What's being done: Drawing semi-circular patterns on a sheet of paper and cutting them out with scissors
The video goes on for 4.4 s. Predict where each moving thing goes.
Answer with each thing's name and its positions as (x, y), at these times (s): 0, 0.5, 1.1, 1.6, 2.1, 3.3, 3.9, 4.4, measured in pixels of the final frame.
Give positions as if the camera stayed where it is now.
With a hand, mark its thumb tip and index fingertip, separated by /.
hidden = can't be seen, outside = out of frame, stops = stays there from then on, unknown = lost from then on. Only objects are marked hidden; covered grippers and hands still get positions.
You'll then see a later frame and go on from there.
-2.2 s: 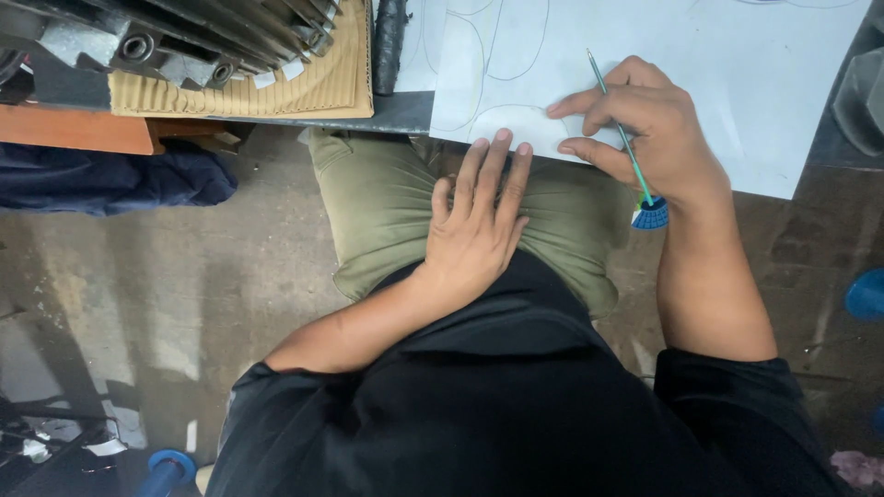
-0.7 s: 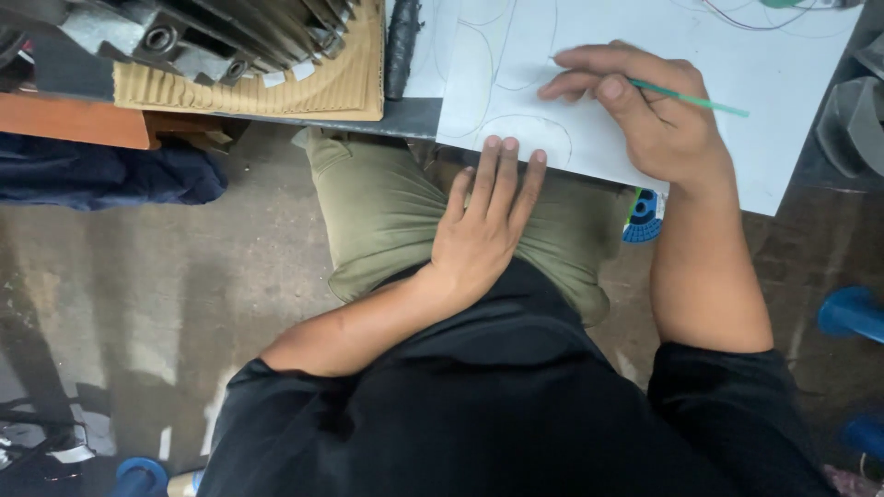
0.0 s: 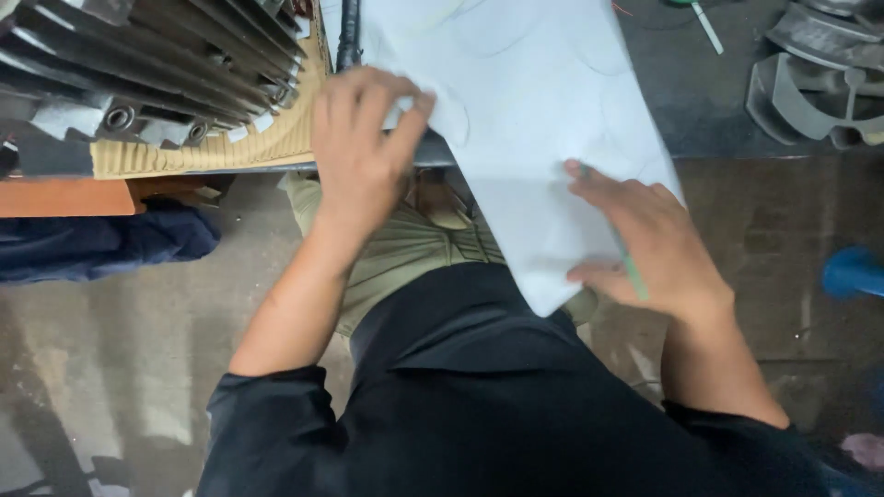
large white paper sheet with traced curves: (546, 117) (553, 97) (520, 61) (511, 78) stops
small white semicircular template: (412, 105) (468, 109) (522, 114) (529, 118) (533, 115) (525, 116) stops
thin green pen: (622, 248) (696, 92) (631, 120) (616, 123) (618, 126) (618, 128) (618, 125) (629, 122)
right hand: (569, 275)/(571, 185) (654, 44)/(701, 29) (584, 80)/(580, 72) (561, 114)/(570, 107) (560, 115)/(574, 111) (564, 114)/(572, 112) (563, 112)/(569, 109) (574, 99)/(575, 104)

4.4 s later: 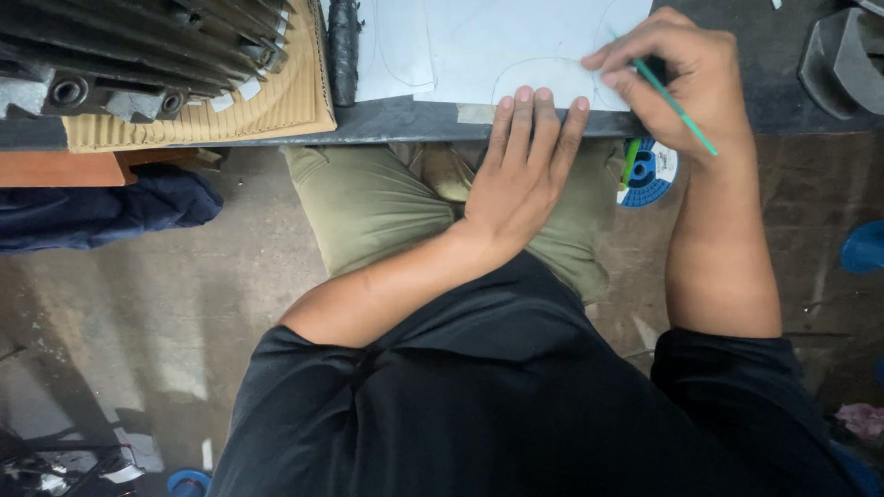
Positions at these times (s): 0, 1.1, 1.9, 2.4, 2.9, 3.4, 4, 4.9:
large white paper sheet with traced curves: (532, 39) (532, 39) (532, 39) (532, 39) (532, 39) (532, 39) (531, 48) (561, 58)
small white semicircular template: (543, 81) (545, 81) hidden hidden (543, 83) (545, 82) (473, 83) (490, 76)
thin green pen: (663, 94) (720, 72) (526, 34) (529, 36) (607, 52) (686, 68) (619, 105) (664, 91)
left hand: (558, 142)/(581, 103) (548, 135)/(580, 103) (555, 137)/(571, 103) (555, 140)/(577, 103) (563, 136)/(579, 96) (567, 133)/(580, 98) (496, 160)/(508, 96) (488, 120)/(492, 107)
right hand: (602, 66)/(602, 71) (647, 34)/(635, 32) (486, 77)/(490, 80) (491, 75)/(492, 77) unknown

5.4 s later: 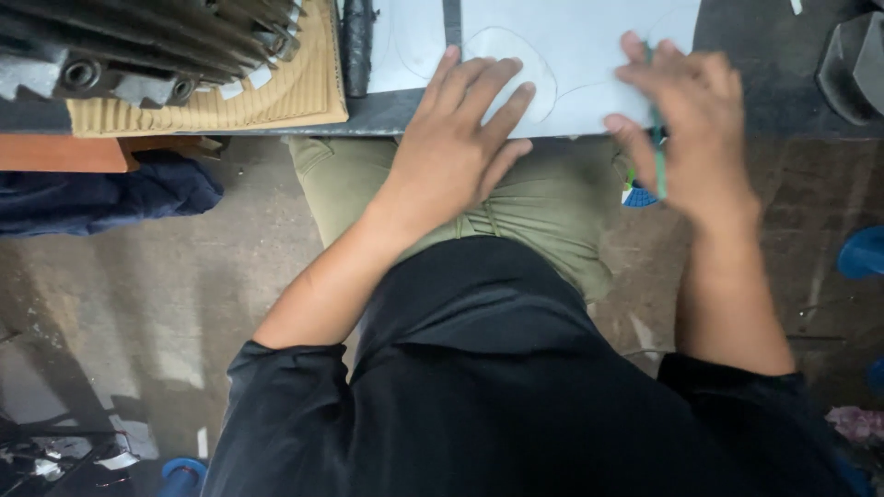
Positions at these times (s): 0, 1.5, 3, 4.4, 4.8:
large white paper sheet with traced curves: (577, 58) (555, 123) (597, 47) stops
small white semicircular template: (511, 75) (407, 138) (497, 56) (492, 66) (488, 66)
thin green pen: (656, 124) (710, 95) (589, 93) stops
left hand: (533, 142)/(528, 92) (440, 222)/(438, 226) (547, 169)/(523, 88) (542, 167)/(521, 87) (539, 166)/(516, 86)
right hand: (611, 118)/(620, 72) (666, 67)/(693, 17) (549, 66)/(537, 56) (533, 78)/(532, 73) (527, 80)/(528, 71)

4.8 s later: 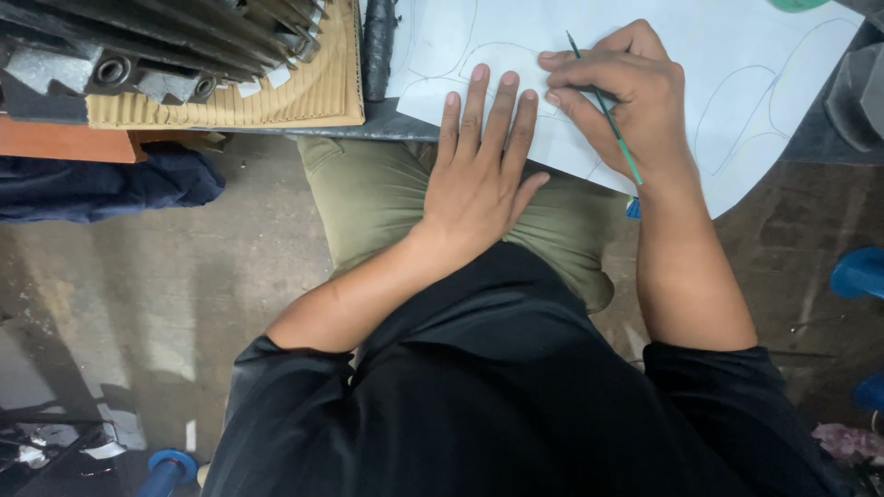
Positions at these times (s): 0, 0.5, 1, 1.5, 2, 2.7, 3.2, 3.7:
thin green pen: (605, 108) (602, 102) (603, 108) (607, 104) outside (492, 9) (482, 16) (548, 3)
left hand: (550, 173)/(533, 93) (545, 175)/(535, 91) (543, 174)/(534, 91) (541, 173)/(535, 91) (536, 160)/(532, 90) (524, 143)/(532, 89) (523, 140)/(534, 90) (515, 133)/(533, 88)
right hand: (545, 87)/(546, 79) (547, 81)/(546, 72) (550, 85)/(547, 77) (557, 80)/(551, 62) (488, 8)/(485, 24) (471, 35)/(468, 39) (464, 45)/(465, 58) (528, 12)/(523, 32)

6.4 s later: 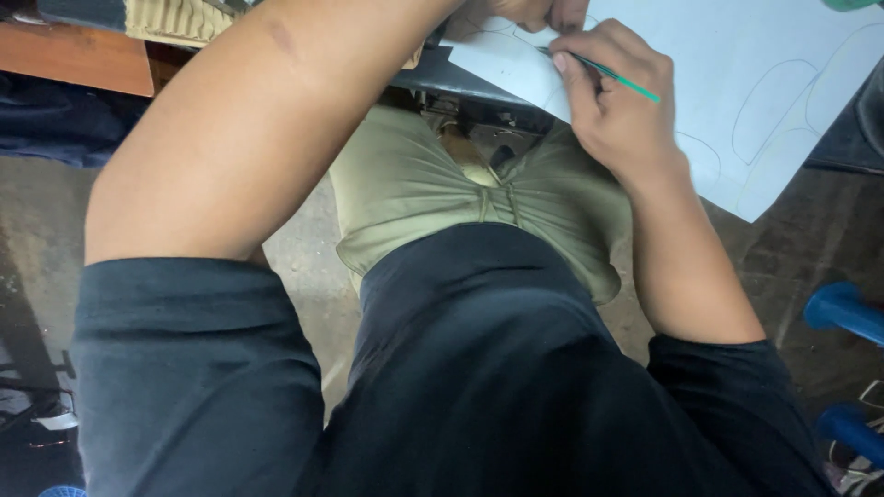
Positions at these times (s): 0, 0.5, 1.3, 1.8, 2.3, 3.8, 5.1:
small white semicircular template: hidden hidden (627, 105) (653, 91) (659, 90) (621, 90) (654, 93)
thin green pen: (602, 72) (678, 91) (853, 85) (758, 101) (762, 105) (671, 39) (772, 74)
right hand: (565, 52)/(554, 51) (630, 77)/(617, 77) (791, 60)/(781, 50) (698, 84)/(704, 61) (704, 80)/(705, 67) (637, 54)/(637, 59) (735, 75)/(737, 77)

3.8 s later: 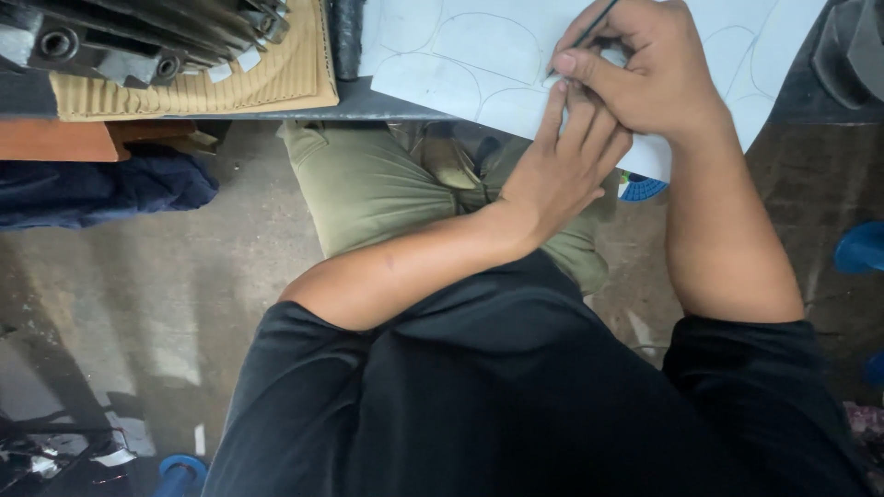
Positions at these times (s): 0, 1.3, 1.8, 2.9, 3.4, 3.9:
small white semicircular template: (564, 83) (595, 82) (612, 85) hidden hidden (625, 103)
thin green pen: (590, 30) (714, 45) (746, 83) (623, 140) (696, 147) (827, 134)
left hand: (599, 186)/(619, 108) (593, 190)/(631, 96) (606, 149)/(612, 104) unknown
right hand: (558, 51)/(561, 56) (673, 53)/(675, 55) (663, 99)/(671, 98) (578, 106)/(574, 108) (649, 123)/(647, 120) (749, 106)/(764, 114)

